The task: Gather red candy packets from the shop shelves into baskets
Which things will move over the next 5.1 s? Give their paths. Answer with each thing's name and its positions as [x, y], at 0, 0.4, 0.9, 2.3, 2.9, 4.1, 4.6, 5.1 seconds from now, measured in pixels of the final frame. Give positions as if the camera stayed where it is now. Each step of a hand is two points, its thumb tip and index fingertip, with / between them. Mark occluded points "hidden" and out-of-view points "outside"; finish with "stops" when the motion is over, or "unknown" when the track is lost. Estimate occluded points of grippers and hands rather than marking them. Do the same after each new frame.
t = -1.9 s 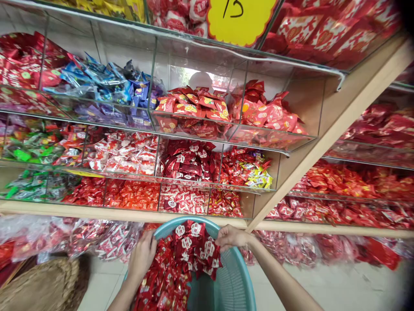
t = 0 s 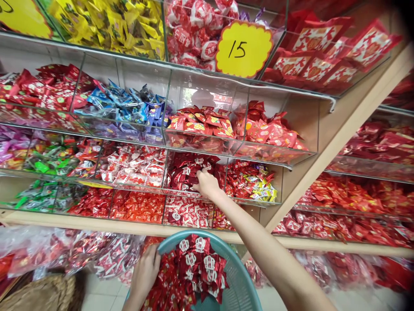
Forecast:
teal plastic basket: [193, 279] [194, 280] [195, 289] [196, 294] [196, 292] [196, 292] [196, 288] [195, 282]
dark red candy packet with white logo: [197, 180] [204, 179] [209, 217] [222, 261] [213, 258] [213, 250] stops
right hand: [194, 186]/[197, 178] [208, 172]/[208, 178] [216, 207]/[216, 212] [224, 272]/[223, 255] [214, 265]/[218, 255] [216, 251]/[217, 242] [221, 232]/[224, 242] [204, 195]/[201, 193]

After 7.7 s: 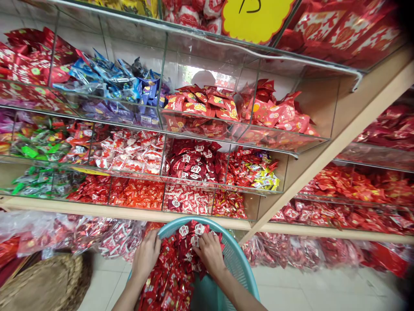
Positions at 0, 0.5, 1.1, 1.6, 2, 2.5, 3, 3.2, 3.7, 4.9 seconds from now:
dark red candy packet with white logo: hidden hidden hidden hidden [198, 169] [198, 170] [206, 224] [217, 234] [218, 234] [214, 232]
right hand: [195, 246]/[200, 245] [196, 199]/[198, 197] [198, 170]/[200, 166] [197, 173]/[199, 166] [199, 176]/[201, 167] [200, 177]/[202, 169] [212, 234]/[212, 221] [221, 241]/[222, 231] [223, 241]/[223, 227] [219, 236]/[220, 228]

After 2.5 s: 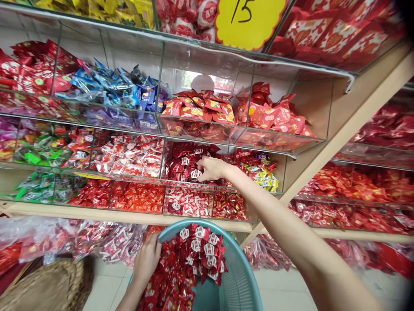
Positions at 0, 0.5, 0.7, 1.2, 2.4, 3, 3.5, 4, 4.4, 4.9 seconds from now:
dark red candy packet with white logo: [197, 173] [205, 227] [218, 237] [219, 237] [215, 234] [212, 235] stops
right hand: [199, 180]/[201, 172] [212, 236]/[212, 223] [222, 244]/[223, 233] [224, 244]/[223, 229] [219, 239]/[220, 231] [212, 240]/[216, 233] [208, 233]/[209, 222] [203, 180]/[191, 176] [203, 183]/[191, 179] [198, 181]/[196, 169]

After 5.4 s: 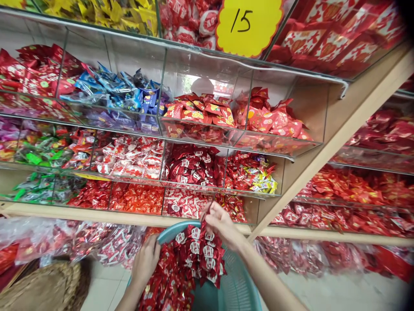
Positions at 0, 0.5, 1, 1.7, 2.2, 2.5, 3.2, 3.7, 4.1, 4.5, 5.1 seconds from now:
teal plastic basket: [195, 274] [194, 276] [194, 277] [194, 279] [194, 280] [194, 274] [193, 265] [194, 274] [195, 276] stops
dark red candy packet with white logo: [208, 223] [202, 235] [205, 251] [208, 247] [208, 247] [207, 247] [207, 247] [207, 247] [207, 247] hidden hidden
dark red candy packet with white logo: hidden hidden hidden hidden hidden hidden [195, 173] [195, 173] [203, 193] [204, 240] [196, 243]
right hand: [204, 218]/[204, 211] [210, 233]/[208, 237] [207, 254]/[209, 260] [211, 255]/[215, 253] [213, 254]/[222, 258] [210, 256]/[220, 263] [194, 166]/[195, 167] [192, 162]/[195, 165] [212, 196]/[217, 205] [202, 236]/[208, 243] [197, 239]/[199, 249]

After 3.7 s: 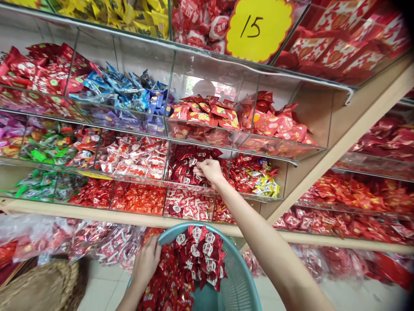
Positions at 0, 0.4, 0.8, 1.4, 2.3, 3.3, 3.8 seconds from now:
dark red candy packet with white logo: [199, 174] [208, 194] [206, 241] [197, 245] [192, 244] stops
dark red candy packet with white logo: hidden hidden hidden hidden [190, 172] [188, 172] [198, 175]
right hand: [196, 163]/[199, 166] [217, 197]/[221, 206] [204, 238]/[210, 245] [198, 240]/[200, 250] [188, 169]/[191, 174] [186, 170]/[186, 172] [200, 167]/[201, 168]

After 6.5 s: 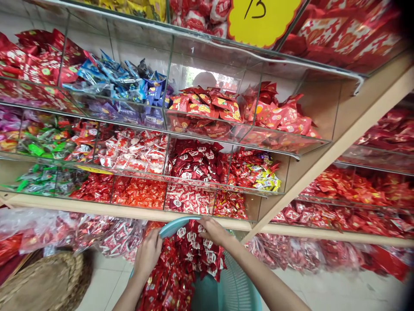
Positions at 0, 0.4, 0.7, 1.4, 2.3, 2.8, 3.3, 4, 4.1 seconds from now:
dark red candy packet with white logo: hidden hidden hidden hidden [190, 179] [203, 254] [190, 294] [192, 265] [189, 259]
right hand: [201, 236]/[197, 224] [198, 237]/[193, 227] [201, 234]/[192, 227] [191, 198]/[183, 193] [204, 170]/[201, 171] [202, 242]/[195, 244] [193, 262]/[181, 285] [198, 286]/[188, 261] [194, 273]/[186, 256]

